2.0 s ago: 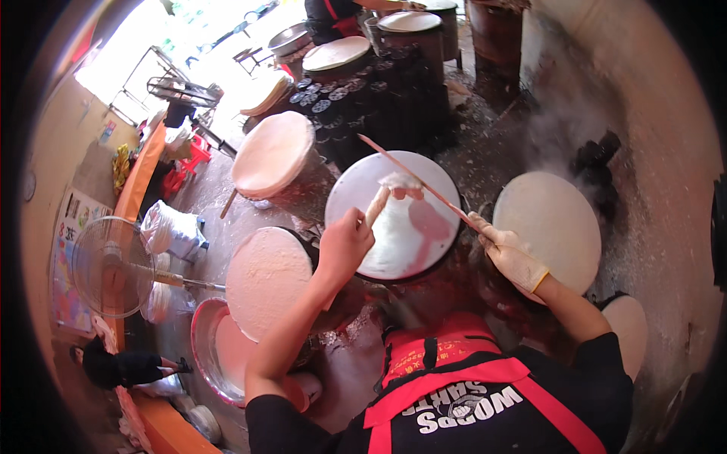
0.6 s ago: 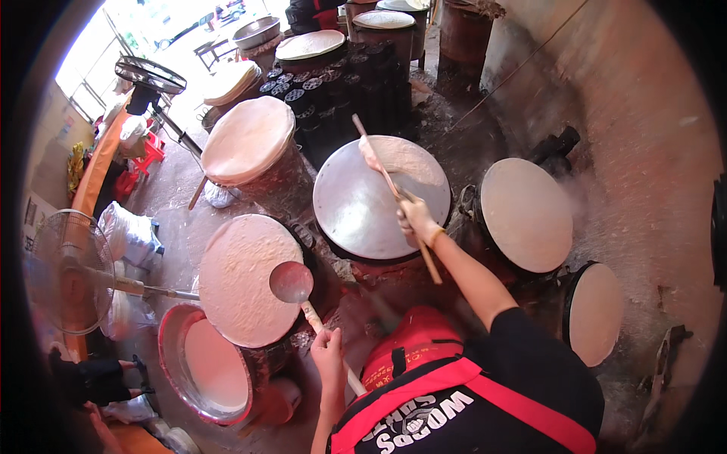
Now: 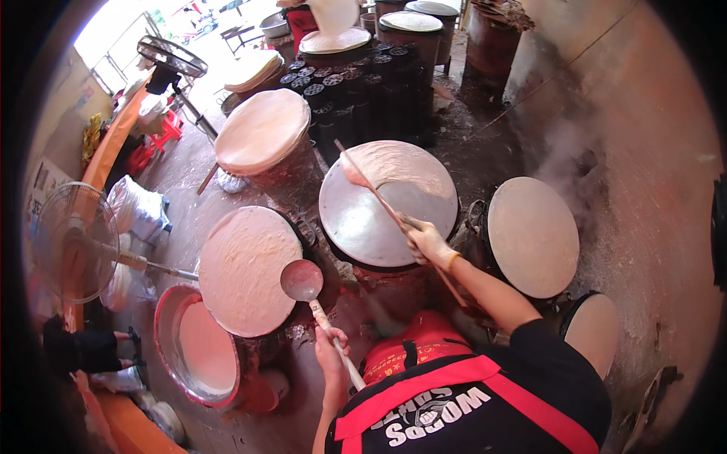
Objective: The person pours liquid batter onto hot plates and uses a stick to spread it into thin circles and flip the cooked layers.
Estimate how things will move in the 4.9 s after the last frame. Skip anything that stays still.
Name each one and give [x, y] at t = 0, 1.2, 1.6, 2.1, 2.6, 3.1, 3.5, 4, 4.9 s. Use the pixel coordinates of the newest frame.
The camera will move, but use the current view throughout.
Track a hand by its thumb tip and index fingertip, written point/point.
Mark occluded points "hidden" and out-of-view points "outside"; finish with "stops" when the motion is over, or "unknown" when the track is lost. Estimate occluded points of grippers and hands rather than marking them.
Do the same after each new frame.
metal ladle with pale handle: [321, 318] [374, 357] [359, 346] [316, 349] [277, 395] [305, 378] [343, 359] [367, 352] [347, 347]
long wooden spreading stick: [400, 221] [416, 200] [437, 229] [454, 292] [331, 261] [379, 281] [436, 262] [452, 221] [419, 258]
left hand: [317, 327]/[339, 334] [387, 357]/[393, 358] [371, 346]/[377, 349] [318, 356]/[332, 364] [288, 405]/[300, 409] [316, 385]/[326, 390] [353, 366]/[363, 371] [373, 359]/[377, 346] [358, 354]/[358, 357]
right hand: [407, 226]/[400, 218] [444, 201]/[430, 198] [465, 236]/[453, 233] [468, 316]/[450, 312] [329, 263]/[328, 259] [377, 278]/[381, 264] [440, 270]/[436, 256] [456, 225]/[449, 215] [420, 271]/[420, 258]

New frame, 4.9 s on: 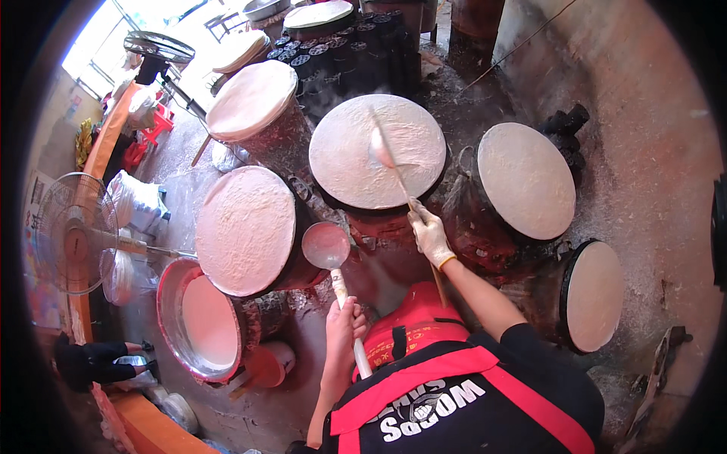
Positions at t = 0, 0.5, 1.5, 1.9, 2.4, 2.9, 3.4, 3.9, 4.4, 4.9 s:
metal ladle with pale handle: [341, 292] [340, 293] [339, 220] [326, 329] [291, 387] [243, 376] [223, 341] [228, 352] [227, 350] [207, 359]
long wooden spreading stick: [410, 202] [427, 183] [438, 195] [414, 217] [244, 270] [219, 284] [253, 7] [302, 80] [189, 153] [141, 207]
large thin round crepe: [245, 230] [245, 230] [245, 230] [245, 230] [245, 230] [239, 229] [224, 69] [262, 109] [248, 100] [248, 100]
left hand: [352, 298]/[353, 302] [354, 300]/[351, 304] [347, 222]/[352, 226] [335, 330]/[337, 329] [292, 386]/[297, 383] [245, 372]/[248, 375] [225, 341]/[227, 339] [228, 351]/[232, 344] [227, 350]/[231, 345] [206, 359]/[210, 356]
right hand: [412, 215]/[411, 204] [426, 198]/[425, 190] [442, 207]/[441, 194] [441, 243]/[437, 230] [296, 264]/[291, 256] [243, 259]/[246, 258] [239, 15]/[252, 17] [296, 92]/[303, 94] [191, 149]/[189, 159] [155, 191]/[152, 192]

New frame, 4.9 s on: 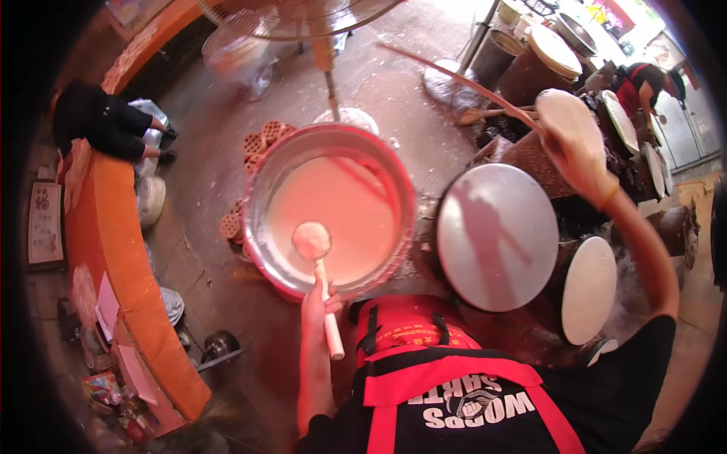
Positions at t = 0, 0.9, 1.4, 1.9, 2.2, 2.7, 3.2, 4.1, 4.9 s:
metal ladle with pale handle: [323, 280] [341, 236] [215, 169] [375, 154] [520, 215] [537, 231] [483, 238] [344, 294] [366, 348]
long wooden spreading stick: [500, 102] [363, 261] [351, 195] [453, 208] [561, 251] [528, 289] [518, 299] [497, 274] [536, 273]
left hand: [321, 279]/[329, 281] [339, 232]/[347, 239] [217, 172]/[232, 175] [378, 174]/[372, 168] [500, 230]/[503, 210] [541, 240]/[533, 235] [486, 256]/[473, 265] [359, 298]/[355, 305] [379, 342]/[381, 349]
right hand: [552, 145]/[546, 137] [383, 316]/[385, 286] [400, 281]/[396, 257] [468, 295]/[479, 270] [551, 290]/[562, 264] [509, 326]/[521, 313] [513, 309]/[519, 300] [501, 276]/[501, 264] [542, 275]/[538, 261]

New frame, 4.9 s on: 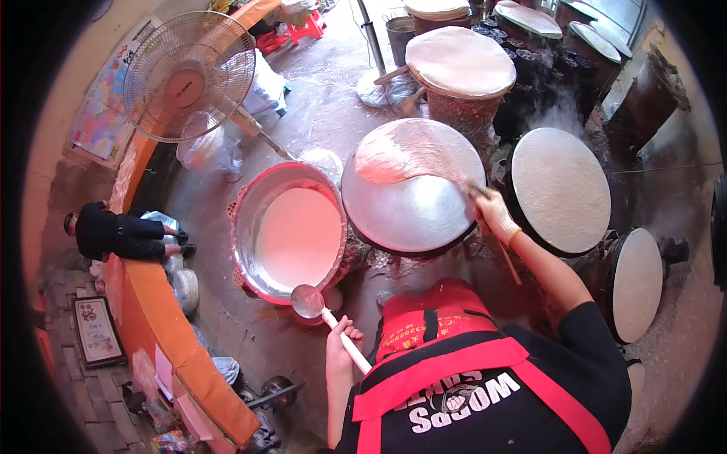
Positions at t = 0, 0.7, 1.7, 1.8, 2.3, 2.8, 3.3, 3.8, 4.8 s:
metal ladle with pale handle: [333, 325] [335, 353] [274, 342] [272, 346] [291, 330] [329, 322] [348, 316] [339, 293] [382, 233]
long wooden spreading stick: [468, 195] [428, 214] [348, 208] [351, 223] [387, 252] [411, 263] [452, 228] [452, 251] [413, 266]
left hand: [344, 317]/[347, 323] [347, 346]/[349, 352] [288, 348]/[291, 338] [285, 351]/[288, 341] [305, 339]/[310, 328] [344, 329]/[349, 318] [360, 321]/[368, 322] [346, 302]/[346, 303] [394, 238]/[390, 237]
right hand: [473, 193]/[466, 184] [451, 221]/[441, 218] [346, 210]/[355, 206] [348, 224]/[352, 222] [390, 247]/[386, 240] [416, 276]/[414, 258] [452, 234]/[451, 227] [446, 254]/[448, 244] [417, 281]/[418, 266]

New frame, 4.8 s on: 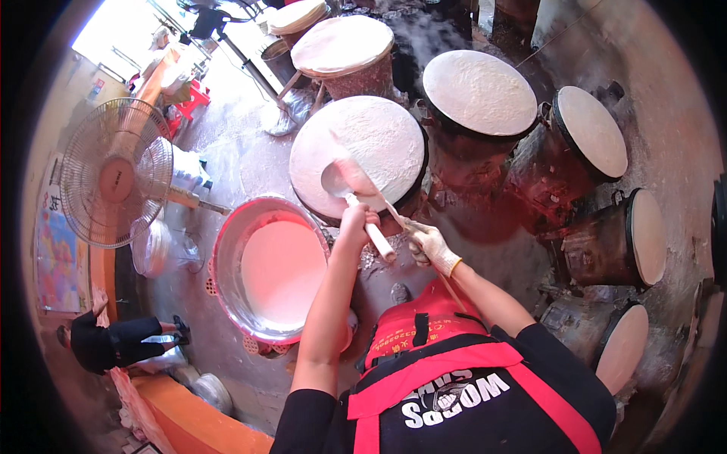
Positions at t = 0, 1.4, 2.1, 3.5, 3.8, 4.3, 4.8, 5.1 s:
metal ladle with pale handle: [357, 207] [579, 228] [634, 185] [683, 248] [662, 249] [677, 229] [637, 192] [631, 184]
long wooden spreading stick: [400, 220] [621, 243] [699, 311] [581, 441] [626, 320] [643, 272] [638, 271] [651, 248]
large thin round crepe: [649, 236] [649, 236] [697, 261] [589, 449] stops
left hand: [370, 205]/[365, 207] [573, 225]/[582, 235] [634, 185]/[635, 192] [683, 245]/[681, 251] [660, 250]/[659, 250] [674, 221]/[675, 222] [637, 199]/[634, 197] [632, 197]/[629, 195]
right hand: [411, 230]/[404, 219] [621, 268]/[626, 264] [699, 301]/[694, 306] [584, 437]/[585, 433] [620, 326]/[619, 322] [640, 268]/[645, 275] [636, 269]/[636, 273] [651, 247]/[650, 246]

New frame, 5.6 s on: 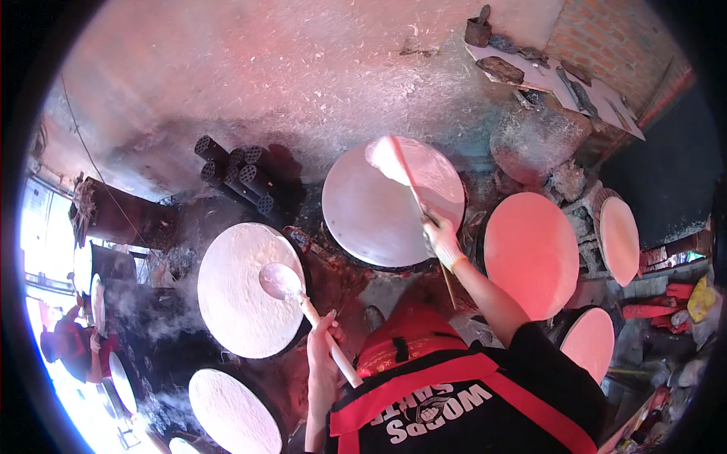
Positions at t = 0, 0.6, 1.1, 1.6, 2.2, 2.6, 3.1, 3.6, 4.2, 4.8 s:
metal ladle with pale handle: [314, 317] [331, 332] [349, 344] [356, 359] [324, 348] [290, 401] [309, 384] [351, 361] [374, 356] [360, 340]
long wooden spreading stick: [425, 216] [410, 209] [404, 211] [436, 231] [470, 273] [329, 239] [406, 264] [435, 256] [405, 237] [450, 260]
left hand: [329, 315]/[330, 321] [347, 329]/[348, 322] [366, 338]/[363, 331] [371, 356]/[371, 348] [340, 355]/[342, 348] [307, 407]/[306, 396] [326, 393]/[325, 379] [368, 372]/[363, 357] [395, 360]/[396, 354] [371, 349]/[370, 346]
right hand: [424, 222]/[422, 211] [420, 217]/[413, 208] [432, 220]/[416, 211] [471, 232]/[458, 230] [483, 313]/[472, 302] [332, 242]/[337, 232] [402, 268]/[407, 253] [436, 264]/[432, 247] [416, 247]/[416, 237] [442, 264]/[445, 249]

